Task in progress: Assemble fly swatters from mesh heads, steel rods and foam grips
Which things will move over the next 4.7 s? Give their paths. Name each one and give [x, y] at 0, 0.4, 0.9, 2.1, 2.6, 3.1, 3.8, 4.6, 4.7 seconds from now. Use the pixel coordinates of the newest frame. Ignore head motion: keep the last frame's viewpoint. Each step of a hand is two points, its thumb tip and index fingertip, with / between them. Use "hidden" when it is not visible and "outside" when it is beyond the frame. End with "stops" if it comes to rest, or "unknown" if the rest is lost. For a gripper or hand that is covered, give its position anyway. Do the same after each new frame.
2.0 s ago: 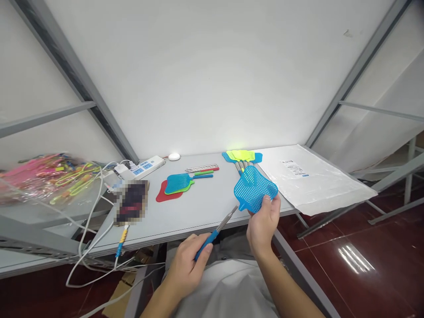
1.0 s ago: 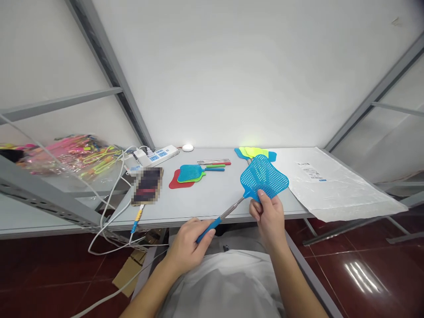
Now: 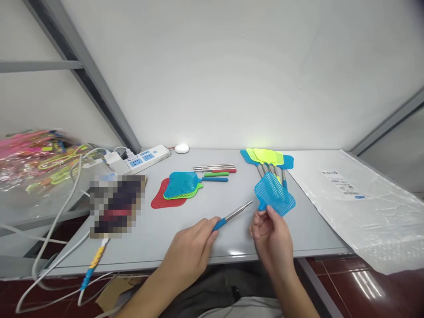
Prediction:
blue mesh swatter head: [274, 195] [277, 194] [280, 195] [276, 196] [279, 204] [288, 204] [332, 215] [350, 215] [349, 214]
telescopic steel rod with blue grip: [225, 220] [226, 223] [227, 225] [227, 227] [224, 230] [229, 232] [273, 229] [254, 229] [254, 230]
left hand: [215, 235]/[223, 222] [214, 238]/[222, 225] [215, 240]/[223, 228] [214, 242]/[222, 230] [213, 241]/[221, 234] [218, 242]/[221, 239] [272, 239]/[261, 247] [250, 235]/[244, 244] [251, 237]/[243, 244]
right hand: [269, 206]/[262, 216] [264, 207]/[254, 215] [266, 207]/[256, 215] [265, 207]/[257, 217] [261, 216]/[261, 233] [264, 212]/[270, 239] [289, 221]/[288, 236] [302, 210]/[308, 232] [291, 213]/[297, 237]

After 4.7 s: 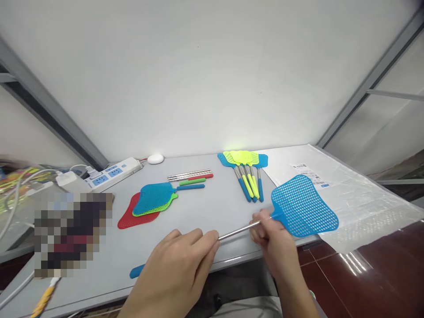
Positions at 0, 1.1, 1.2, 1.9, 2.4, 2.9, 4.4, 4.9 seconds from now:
blue mesh swatter head: [303, 207] [354, 203] [382, 209] hidden hidden hidden hidden [391, 211]
telescopic steel rod with blue grip: [222, 237] [228, 236] [264, 236] [259, 229] [279, 220] [277, 222] [283, 221] [269, 219]
left hand: [217, 246]/[212, 254] [197, 250]/[191, 255] [213, 251]/[206, 256] [136, 272]/[140, 261] [180, 229]/[174, 246] [170, 218]/[169, 231] [192, 218]/[211, 224] [147, 217]/[166, 224]
right hand: [256, 214]/[265, 236] [268, 211]/[273, 233] [243, 222]/[253, 247] [323, 192]/[334, 221] [240, 214]/[250, 237] [253, 210]/[264, 231] [244, 209]/[253, 231] [251, 209]/[246, 231]

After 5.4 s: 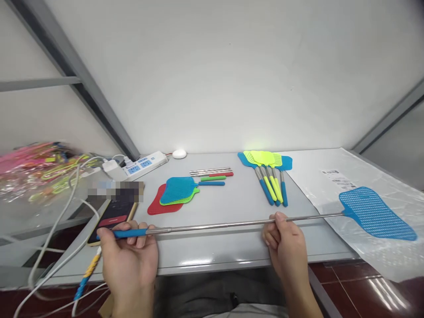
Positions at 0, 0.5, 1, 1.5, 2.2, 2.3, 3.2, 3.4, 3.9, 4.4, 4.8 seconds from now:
blue mesh swatter head: [374, 214] [368, 211] [374, 219] [394, 232] [323, 221] [323, 220] [324, 222] [316, 217] [315, 219] [309, 210] [278, 149]
telescopic steel rod with blue grip: [238, 224] [242, 224] [250, 223] [259, 224] [210, 225] [210, 224] [213, 227] [210, 227] [249, 220] [248, 227] [269, 214]
left hand: [105, 226]/[126, 232] [119, 222]/[130, 230] [177, 216]/[193, 222] [192, 213]/[208, 221] [138, 219]/[155, 227] [137, 219]/[155, 227] [142, 222]/[155, 228] [150, 223]/[166, 229] [223, 209]/[238, 216] [236, 233]/[236, 220] [272, 193]/[265, 206]
right hand: [277, 212]/[272, 228] [280, 213]/[275, 226] [275, 214]/[273, 234] [264, 220]/[267, 244] [270, 217]/[264, 232] [271, 216]/[264, 230] [294, 214]/[286, 219] [286, 213]/[277, 215] [283, 216]/[274, 216] [278, 215]/[268, 219] [286, 217]/[285, 201]

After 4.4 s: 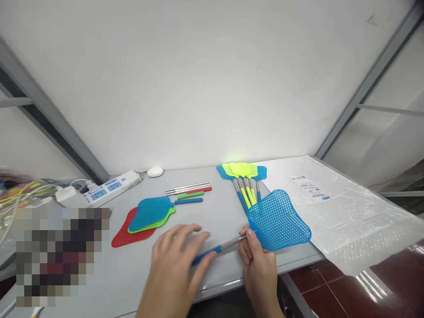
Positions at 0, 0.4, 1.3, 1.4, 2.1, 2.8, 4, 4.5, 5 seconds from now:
blue mesh swatter head: [278, 221] [247, 165] [235, 166] [235, 166] stops
telescopic steel rod with blue grip: [221, 248] [235, 232] [246, 199] stops
blue foam grip: [189, 201] [189, 201] [189, 201] [189, 201] [189, 201] [188, 205] [214, 214] [195, 213] [195, 211]
telescopic steel rod: hidden hidden hidden hidden hidden hidden [223, 177] [215, 168] [197, 166]
left hand: [211, 256]/[211, 240] [242, 209]/[237, 223] [245, 185]/[240, 181] unknown
right hand: [251, 230]/[243, 235] [258, 231]/[258, 214] [277, 223]/[273, 219] [274, 220]/[270, 218] [267, 225]/[265, 220] [192, 187]/[193, 188] [216, 175]/[217, 179] [213, 161]/[213, 173] [185, 165]/[198, 188]

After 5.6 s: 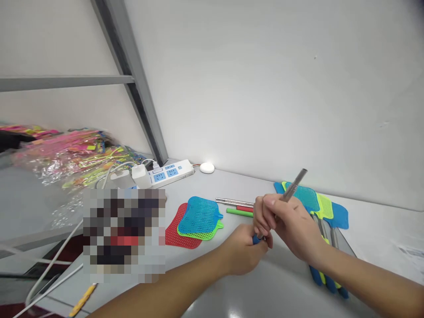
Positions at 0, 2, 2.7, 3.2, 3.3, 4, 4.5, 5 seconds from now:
blue foam grip: [256, 238] hidden hidden [258, 243] [268, 238] [294, 246] [283, 250] hidden
telescopic steel rod: [286, 198] [274, 225] [272, 223] [297, 233] [302, 233] [328, 236] [312, 241] [211, 172]
blue mesh swatter head: [200, 216] [200, 216] [200, 216] [200, 216] [200, 216] [200, 216] [200, 216] [189, 214]
left hand: [268, 247]/[271, 248] [269, 249]/[270, 247] [265, 246]/[272, 249] [270, 250]/[272, 251] [269, 246]/[272, 249] [271, 251]/[259, 267] [286, 264]/[270, 259] [206, 187]/[214, 190]
right hand: [264, 200]/[277, 232] [255, 208]/[250, 230] [253, 209]/[248, 230] [284, 207]/[272, 229] [333, 199]/[311, 219] [350, 211]/[321, 228] [327, 211]/[312, 233] [199, 234]/[200, 214]

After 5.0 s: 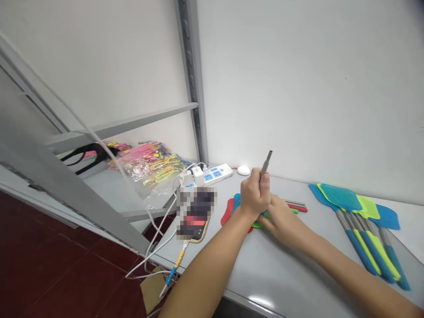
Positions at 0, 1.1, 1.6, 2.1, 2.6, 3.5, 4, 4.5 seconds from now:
blue foam grip: hidden [267, 185] [296, 226] [337, 283] hidden hidden hidden hidden
telescopic steel rod: [266, 164] [280, 172] [303, 163] [349, 223] [343, 229] [343, 229] [353, 239] [344, 231]
blue mesh swatter head: [238, 203] [251, 233] [356, 212] [379, 202] [363, 207] [372, 209] [384, 213] [399, 217]
green mesh swatter head: [257, 224] [263, 213] [290, 228] stops
left hand: [265, 174]/[267, 178] [277, 181]/[273, 188] [303, 173]/[307, 186] [350, 228]/[349, 232] [342, 233]/[341, 239] [340, 235]/[346, 242] [351, 239]/[360, 255] [341, 237]/[339, 240]
right hand: [256, 214]/[252, 201] [267, 246]/[256, 237] [359, 211]/[369, 211] [388, 202]/[398, 221] [372, 208]/[386, 226] [380, 210]/[394, 231] [380, 220]/[397, 245] [382, 220]/[396, 249]

